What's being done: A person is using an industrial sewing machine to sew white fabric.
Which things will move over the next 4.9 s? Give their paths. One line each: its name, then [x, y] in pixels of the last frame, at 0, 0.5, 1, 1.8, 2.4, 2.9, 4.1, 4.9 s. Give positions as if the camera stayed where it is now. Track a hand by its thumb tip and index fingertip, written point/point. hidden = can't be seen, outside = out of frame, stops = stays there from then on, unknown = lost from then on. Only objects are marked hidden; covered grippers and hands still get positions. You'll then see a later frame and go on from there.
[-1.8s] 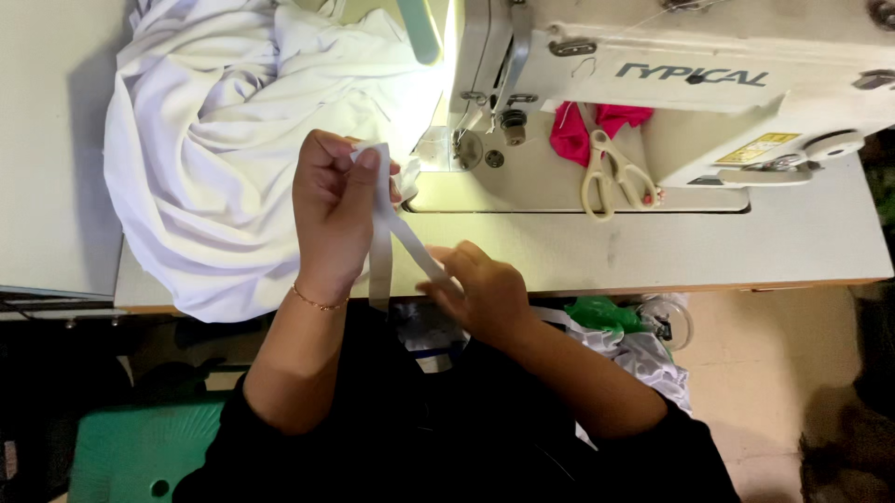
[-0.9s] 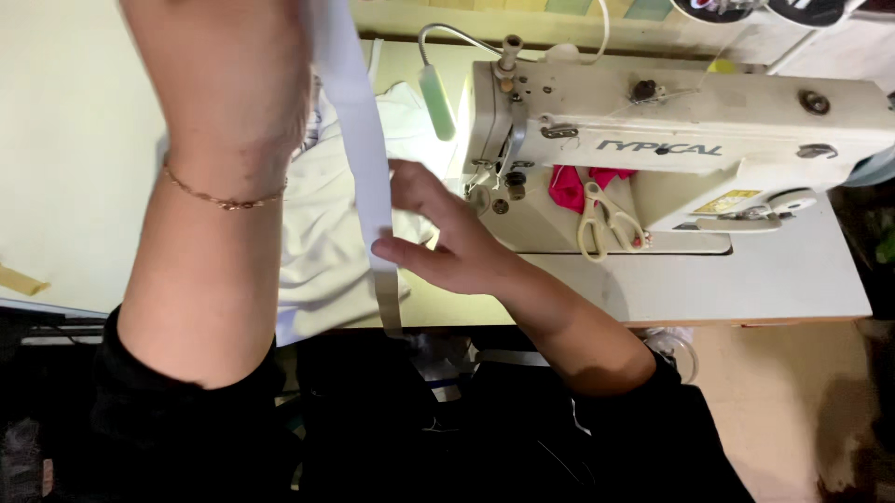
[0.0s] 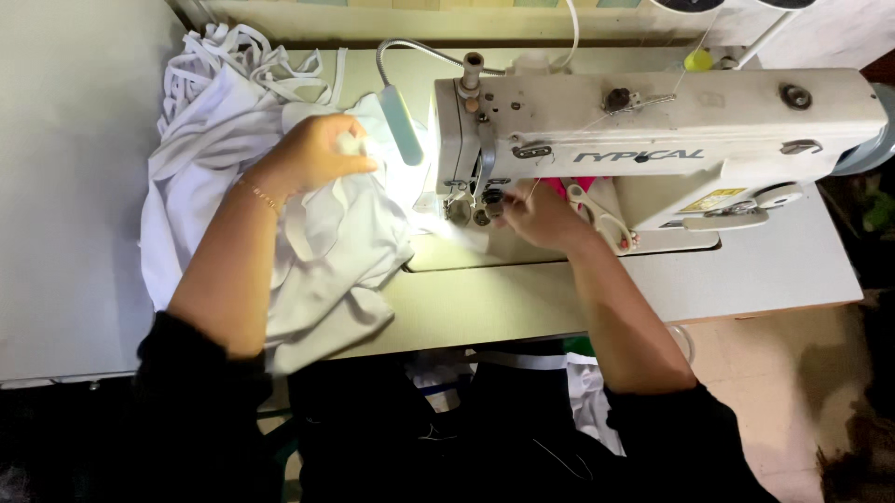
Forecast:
white elastic band: [427, 217] [418, 145] [256, 187] [468, 239] [491, 265] [526, 193] stops
left hand: [363, 169]/[358, 148] [418, 99]/[405, 58] [148, 185]/[134, 181] [317, 185]/[313, 152] [401, 251]/[416, 242] [434, 218]/[426, 233] [441, 213]/[432, 219] [439, 216]/[437, 216]
right hand: [505, 210]/[503, 221] [522, 152]/[523, 165] [509, 192]/[517, 178] [483, 243]/[445, 211] [513, 281]/[476, 276] [473, 246]/[462, 230] [453, 209]/[461, 207] [468, 214]/[455, 210]

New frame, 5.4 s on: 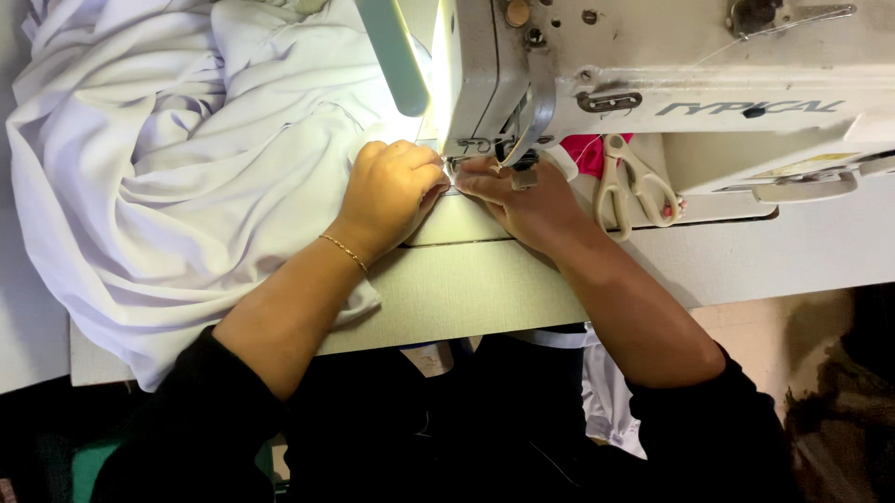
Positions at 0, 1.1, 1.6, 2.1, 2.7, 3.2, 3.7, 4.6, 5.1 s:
white elastic band: [562, 159] [565, 160] [566, 158] [563, 159] [550, 155] [551, 153] [539, 170] [545, 160] [542, 166]
sewing machine reverse lever: [804, 189] [804, 189] [804, 189] [804, 189] [804, 194] [762, 200] [765, 201] [811, 192] [772, 206]
left hand: [438, 187]/[436, 184] [434, 178]/[433, 180] [434, 169]/[433, 170] [434, 166]/[432, 167] [436, 162]/[428, 171] [433, 161]/[431, 164] [435, 175]/[435, 177] [436, 166]/[434, 174] [441, 170]/[434, 178]
right hand: [480, 190]/[463, 187] [478, 181]/[465, 177] [476, 167]/[475, 165] [478, 161]/[490, 168] [772, 209]/[795, 194] [716, 213]/[730, 203] [719, 214]/[734, 201] [731, 229]/[784, 198] [735, 225]/[735, 206]

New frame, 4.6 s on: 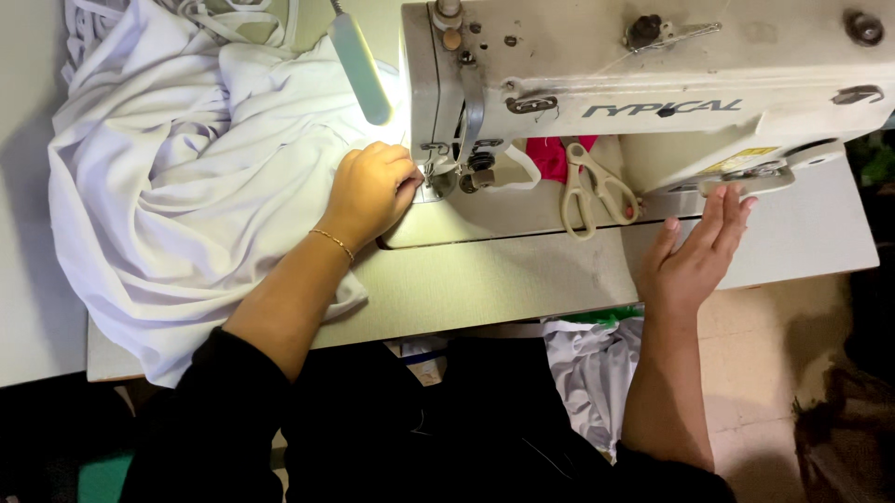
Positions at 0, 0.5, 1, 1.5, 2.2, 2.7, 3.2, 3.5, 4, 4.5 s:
white elastic band: [510, 168] [508, 173] [506, 179] [512, 169] [508, 179] [513, 170] [512, 167] [399, 161] [358, 170] [322, 168]
cream-handled scissors: [587, 179] [587, 179] [587, 179] [587, 179] [587, 179] [587, 179] [580, 184] [591, 208] [480, 265] [416, 240]
pink fabric scrap: [554, 154] [554, 154] [554, 154] [554, 154] [554, 154] [554, 154] [554, 154] [554, 154] [533, 189] [522, 192]
sewing machine reverse lever: [748, 184] [719, 200] [749, 182] [719, 199] [743, 184] stops
left hand: [413, 177]/[411, 184] [418, 180]/[412, 188] [418, 180]/[412, 191] [415, 173]/[411, 182] [415, 187]/[412, 196] [413, 178]/[410, 177] [408, 180]/[400, 180] [352, 158]/[355, 174] [354, 190]/[353, 193] [321, 196]/[319, 160]
right hand: [676, 219]/[721, 190] [683, 217]/[684, 202] [682, 221]/[722, 188] [679, 216]/[682, 200] [688, 224]/[734, 195] [608, 225]/[623, 203] [577, 214]/[591, 176] [609, 251]/[618, 199] [494, 300]/[465, 254] [432, 261]/[414, 261]

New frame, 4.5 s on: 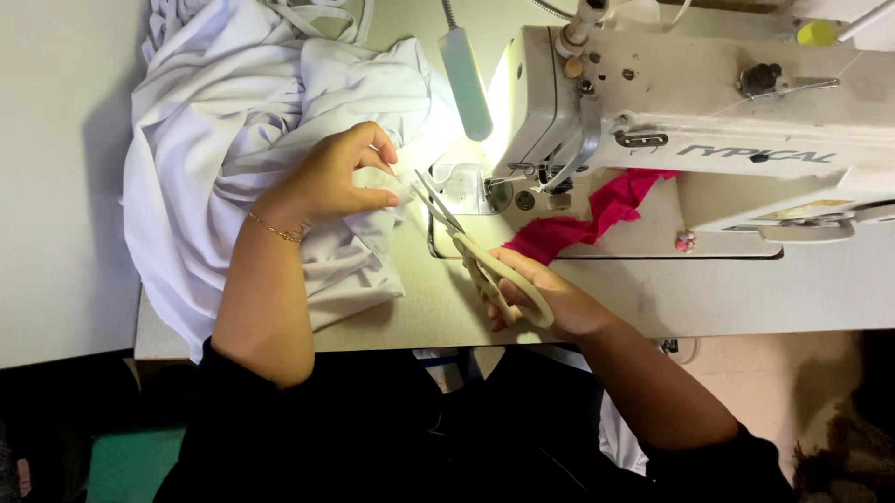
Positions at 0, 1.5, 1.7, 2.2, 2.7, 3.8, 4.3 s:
white elastic band: [392, 173] [382, 174] [381, 169] [241, 88] [304, 89] [442, 242] [559, 274]
cream-handled scissors: [478, 254] [460, 246] [455, 244] [561, 275] [635, 202] [634, 231] [634, 231]
white garment: [266, 161] [266, 161] [266, 161] [266, 161] [266, 161] [266, 161] [283, 172]
left hand: [388, 201]/[389, 164] [386, 197]/[376, 151] [382, 193]/[366, 145] [150, 81]/[135, 61] [255, 77]/[241, 77] [416, 219]/[432, 197] [369, 175]/[361, 147]
right hand: [496, 278]/[470, 275] [471, 276]/[461, 266] [464, 275]/[457, 266] [570, 313]/[567, 265] [634, 222]/[654, 189] [473, 243]/[453, 230] [604, 240]/[604, 192]

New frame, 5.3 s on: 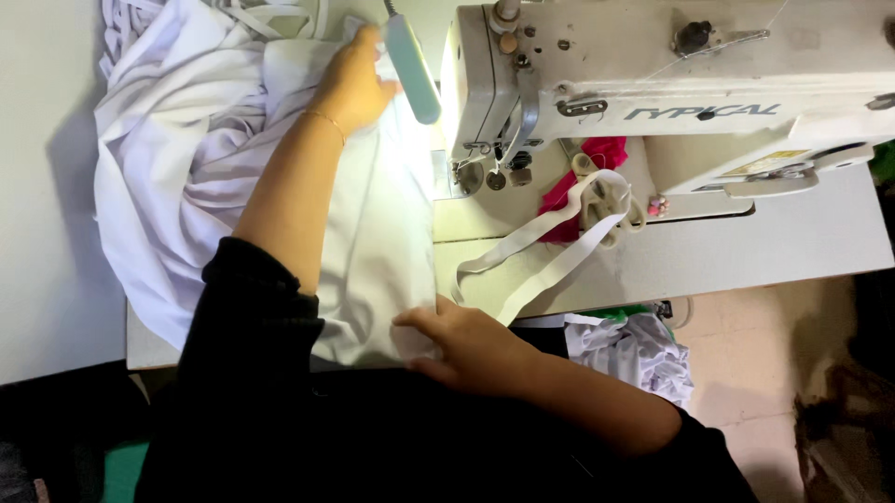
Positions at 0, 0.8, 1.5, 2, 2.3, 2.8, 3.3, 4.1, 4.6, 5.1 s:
white elastic band: [552, 240] [552, 240] [552, 240] [552, 240] [552, 240] [552, 240] [577, 232] [498, 212] [379, 253] [431, 228]
left hand: [393, 85]/[382, 42] [382, 269]/[373, 190] [417, 146]/[419, 135] [435, 132]/[428, 99] [418, 141]/[433, 139] [423, 133]/[420, 124] [380, 158]/[388, 161] [421, 209]/[413, 187] [391, 135]/[392, 133] [417, 133]/[440, 131]
right hand: [410, 368]/[399, 326] [433, 336]/[437, 293] [451, 304]/[442, 259] [434, 319]/[402, 287] [438, 338]/[424, 345] [431, 270]/[429, 226] [490, 278]/[520, 259] [584, 227]/[582, 220] [412, 306]/[429, 243] [430, 292]/[443, 246]

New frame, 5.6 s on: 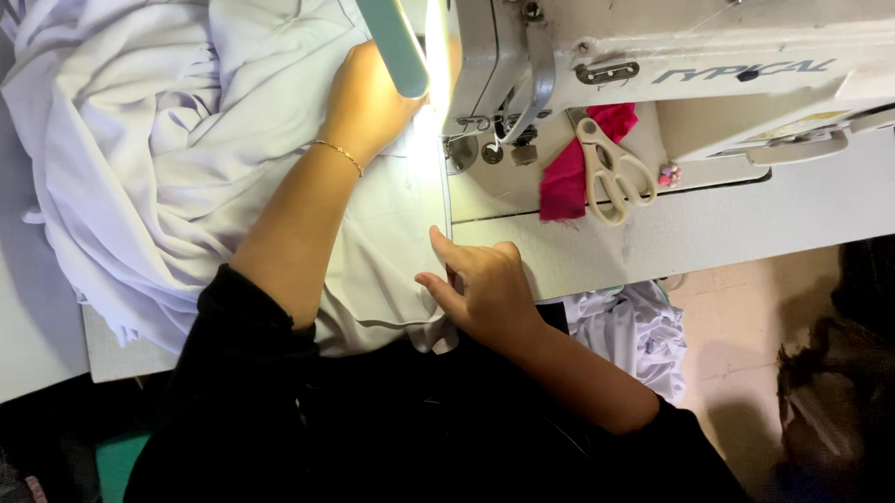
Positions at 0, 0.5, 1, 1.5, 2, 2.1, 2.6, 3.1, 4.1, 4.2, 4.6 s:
white elastic band: [422, 210] [423, 213] [423, 207] [542, 219] [601, 193] stops
left hand: [406, 93]/[418, 100] [425, 106]/[408, 87] [425, 107]/[403, 89] [404, 163]/[395, 172] [410, 123]/[420, 128] [413, 128]/[415, 129] [425, 149]/[428, 105] [438, 153]/[430, 111] [410, 116]/[431, 107] [415, 118]/[430, 109] [423, 127]/[429, 114]
right hand: [423, 279]/[431, 237] [423, 283]/[430, 241] [425, 286]/[428, 240] [627, 200]/[623, 187] [462, 242]/[463, 222] [426, 250]/[434, 195] [412, 263]/[428, 200] [410, 261]/[430, 197] [411, 263]/[431, 199] [409, 262]/[431, 198] [407, 255]/[433, 194]

